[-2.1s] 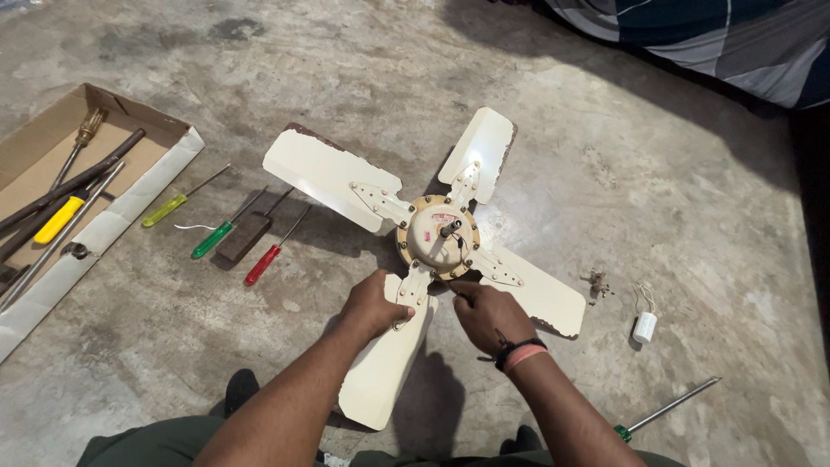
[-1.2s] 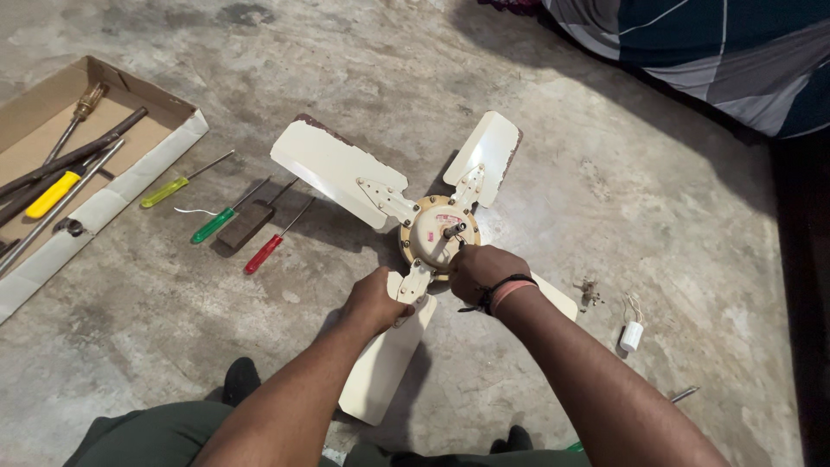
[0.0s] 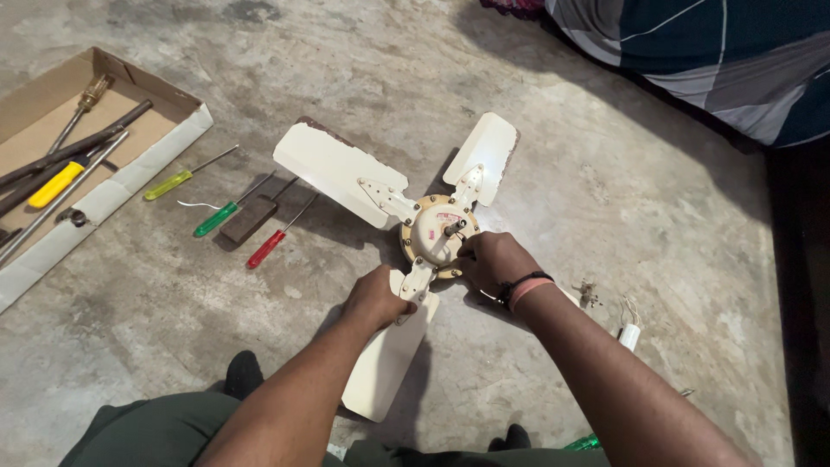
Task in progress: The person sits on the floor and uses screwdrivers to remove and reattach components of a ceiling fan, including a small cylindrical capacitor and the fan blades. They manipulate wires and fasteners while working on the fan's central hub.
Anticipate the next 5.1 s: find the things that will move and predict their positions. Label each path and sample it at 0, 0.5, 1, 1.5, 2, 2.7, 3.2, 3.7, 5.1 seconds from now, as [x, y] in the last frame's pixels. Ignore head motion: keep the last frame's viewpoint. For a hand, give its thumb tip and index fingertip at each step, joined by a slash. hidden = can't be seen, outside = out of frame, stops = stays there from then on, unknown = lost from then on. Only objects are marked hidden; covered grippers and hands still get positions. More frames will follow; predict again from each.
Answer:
small metal wrench: [450, 265] [430, 282] [435, 283] [430, 291] [432, 284] [434, 284] [427, 292] [432, 290] [469, 254]
right hand: [461, 264]/[463, 259] [461, 278]/[457, 273] [461, 268]/[465, 273] [444, 285]/[451, 274] [458, 273]/[459, 266] [447, 281]/[455, 265] [446, 276]/[445, 277] [442, 268]/[434, 265] [468, 266]/[470, 252]

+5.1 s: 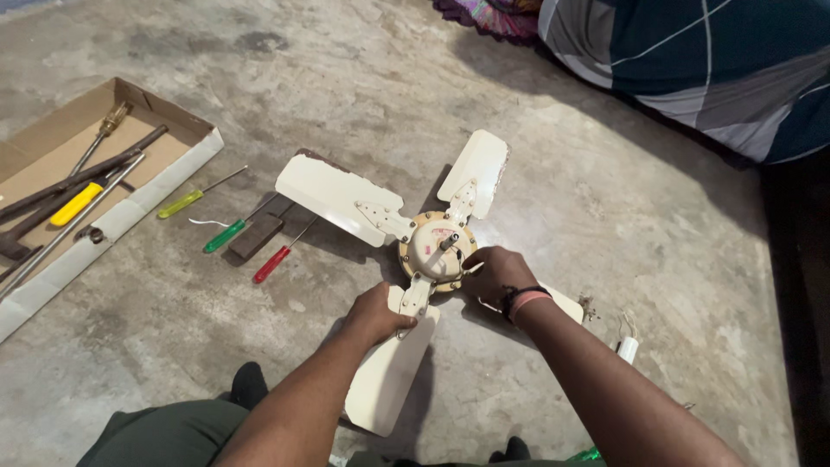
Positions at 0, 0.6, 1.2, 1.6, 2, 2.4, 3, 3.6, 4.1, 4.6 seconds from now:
small metal wrench: [464, 271] [449, 281] [424, 299] [449, 286] [428, 295] [439, 284] [424, 307] [430, 295] [440, 287] [455, 279]
right hand: [463, 283]/[466, 269] [463, 294]/[465, 276] [447, 282]/[452, 280] [462, 290]/[468, 299] [453, 289]/[453, 290] [446, 286]/[457, 293] [438, 296]/[442, 301] [448, 299]/[456, 292] [442, 303]/[450, 288] [470, 274]/[477, 274]

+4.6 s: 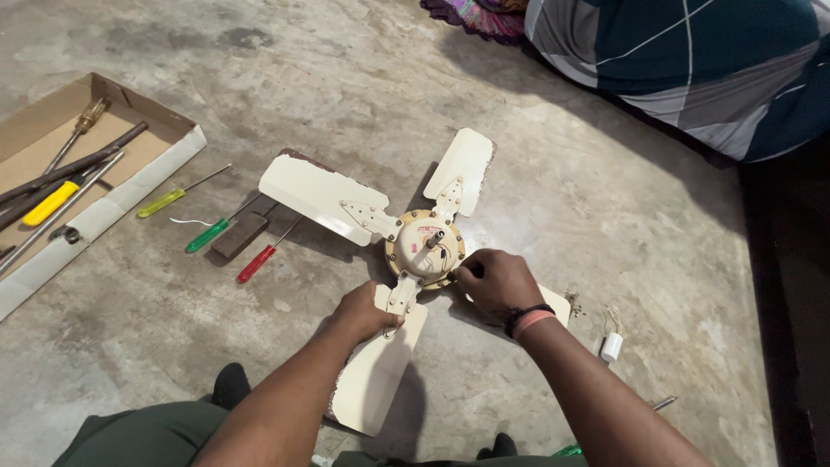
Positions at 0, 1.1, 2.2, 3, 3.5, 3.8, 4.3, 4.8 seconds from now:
small metal wrench: [444, 278] [432, 282] [409, 297] [412, 295] [434, 279] [415, 292] [432, 278] [414, 296]
right hand: [458, 273]/[465, 273] [454, 301]/[447, 282] [427, 290]/[433, 292] [439, 285]/[439, 283] [451, 290]/[456, 283] [444, 286]/[440, 284] [437, 282]/[444, 282] [435, 289]/[434, 292]

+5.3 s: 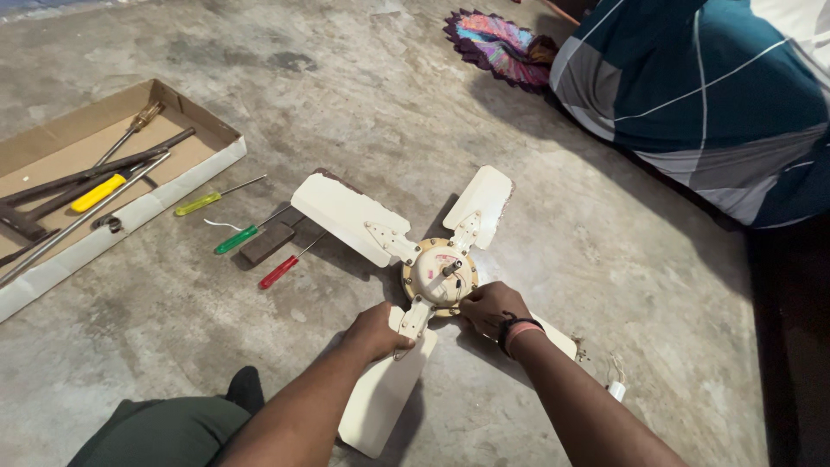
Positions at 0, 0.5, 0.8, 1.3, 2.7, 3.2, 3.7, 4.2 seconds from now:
small metal wrench: [449, 306] [426, 316] [446, 305] [428, 323] [450, 305] [429, 315] [446, 302] [430, 313]
right hand: [462, 309]/[463, 313] [453, 303]/[451, 301] [460, 307]/[461, 300] [444, 318]/[446, 306] [458, 309]/[468, 307] [461, 309]/[451, 307] [460, 296]/[465, 300] [453, 297]/[446, 288]

